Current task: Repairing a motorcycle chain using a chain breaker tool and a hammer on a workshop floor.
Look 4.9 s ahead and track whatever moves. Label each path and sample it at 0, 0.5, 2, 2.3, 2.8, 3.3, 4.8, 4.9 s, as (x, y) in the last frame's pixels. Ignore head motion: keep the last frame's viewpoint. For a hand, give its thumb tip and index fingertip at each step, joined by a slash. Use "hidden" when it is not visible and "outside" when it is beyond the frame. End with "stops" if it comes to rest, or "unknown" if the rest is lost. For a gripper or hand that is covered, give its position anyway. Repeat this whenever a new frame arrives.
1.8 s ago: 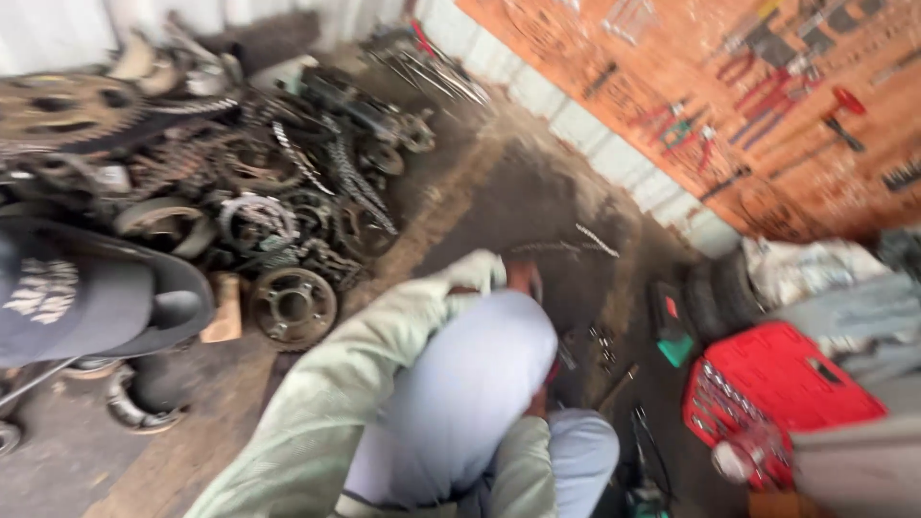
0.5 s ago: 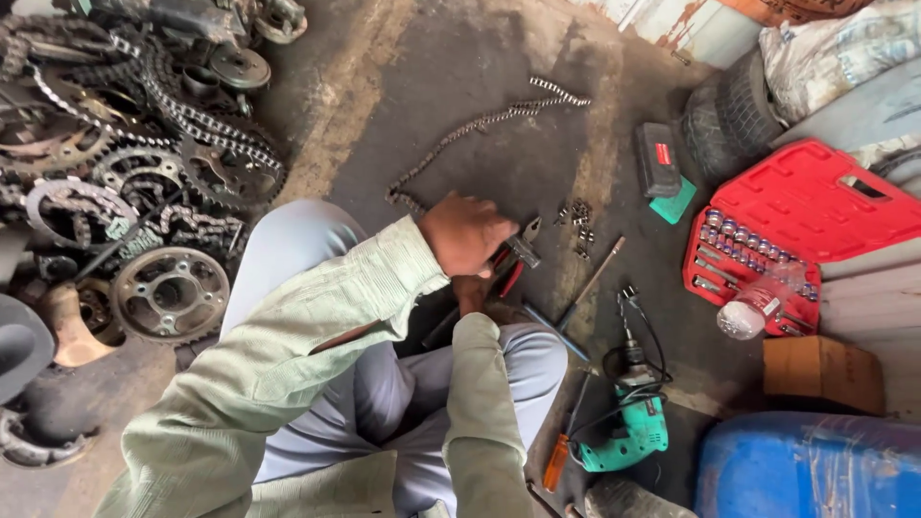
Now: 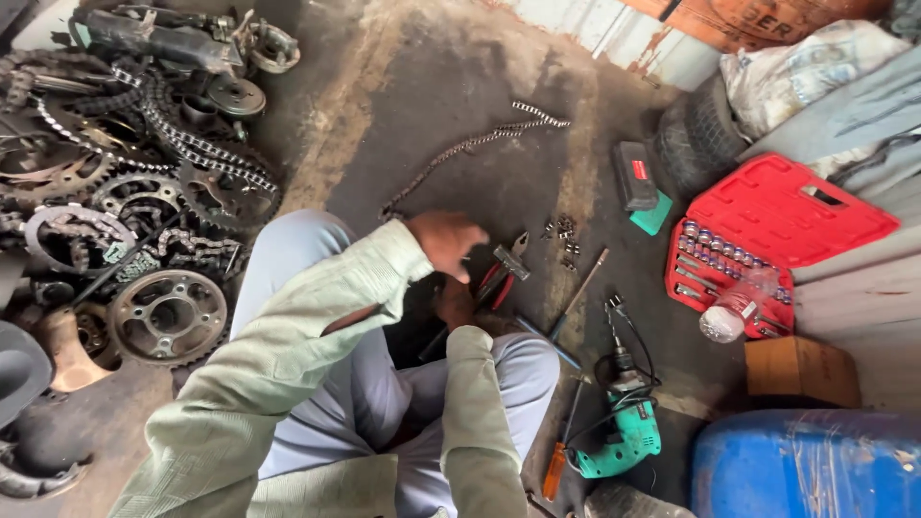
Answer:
length of motorcycle roller chain: (472, 142) (472, 142) (472, 142) (472, 142) (461, 131) (475, 135) (481, 118) (477, 121)
grey chain breaker body with handle: hidden hidden hidden hidden hidden (410, 295) (445, 264) (441, 260)
chain breaker screw with sliding T-handle: hidden (432, 257) (430, 254) (430, 267) (433, 284) stops
left hand: (463, 281)/(483, 238) (412, 277)/(420, 254) (412, 269)/(423, 237) (414, 273)/(423, 241) (426, 248)/(435, 241) (422, 259)/(429, 251) (448, 266)/(445, 249) (451, 249)/(448, 249)
right hand: (437, 286)/(444, 274) (447, 266)/(453, 256) (471, 246)/(481, 242) (437, 277)/(437, 241) (400, 301)/(414, 281) (402, 322)/(402, 290) (455, 273)/(469, 249) (447, 267)/(460, 246)

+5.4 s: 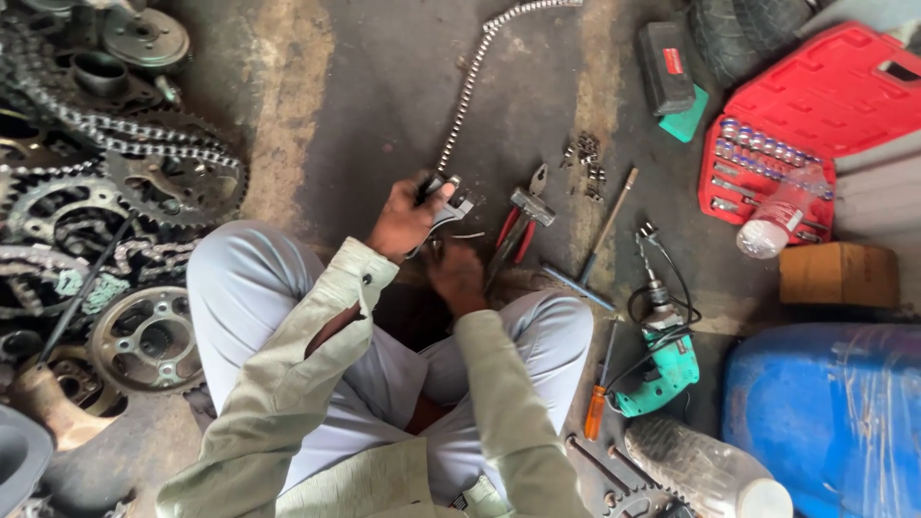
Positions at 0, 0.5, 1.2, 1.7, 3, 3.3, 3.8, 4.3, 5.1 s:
chain breaker screw with sliding T-handle: (443, 240) (499, 227) (479, 224) stops
right hand: (427, 246)/(440, 237) (506, 230)/(507, 216) (482, 233)/(490, 219) (478, 236)/(490, 215) (481, 240)/(487, 215) (489, 237)/(488, 218) (494, 255)/(491, 221) (494, 232)/(482, 251) (493, 230)/(482, 226)

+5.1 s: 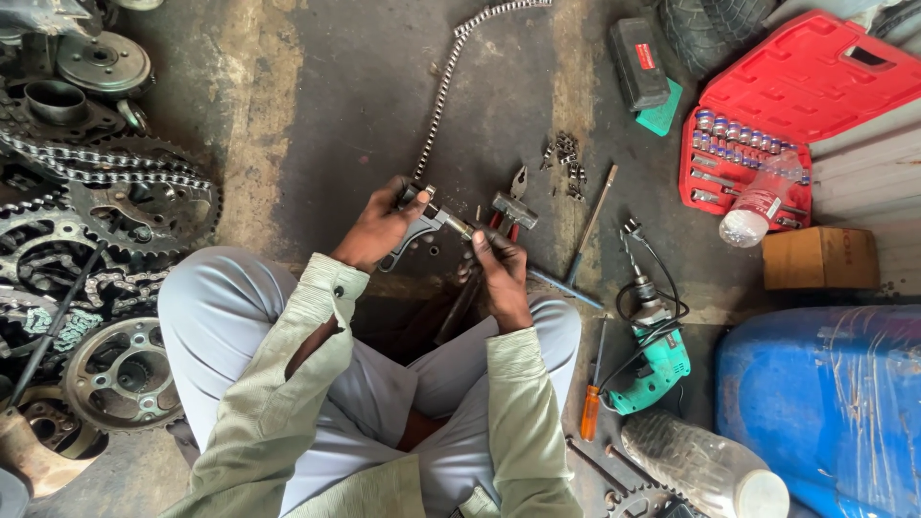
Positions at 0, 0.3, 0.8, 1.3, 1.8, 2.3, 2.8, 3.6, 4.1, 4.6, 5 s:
left hand: (430, 194)/(420, 205) (430, 196)/(428, 201) (441, 221)/(433, 209) (442, 231)/(427, 198) (434, 225)/(405, 194) (438, 222)/(413, 204) stops
right hand: (477, 234)/(466, 232) (467, 241)/(463, 225) (473, 233)/(472, 223) (479, 228)/(471, 248) (475, 243)/(472, 228) (470, 250)/(493, 208) (472, 239)/(470, 254) (441, 279)/(444, 268) (463, 250)/(489, 198) (445, 269)/(451, 246) (448, 288)/(448, 243)

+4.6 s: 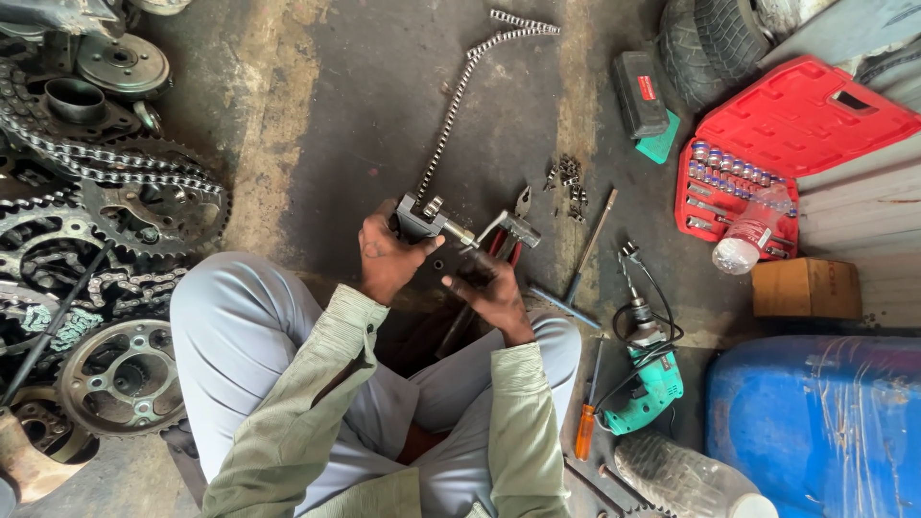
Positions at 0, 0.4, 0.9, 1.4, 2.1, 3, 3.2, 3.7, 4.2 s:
right hand: (446, 281)/(453, 258) (450, 300)/(451, 256) (449, 286)/(479, 218) (441, 301)/(482, 213) (453, 284)/(486, 220) (467, 262)/(474, 258) (481, 252)/(488, 251) (489, 242)/(483, 262) (471, 255)/(481, 269)

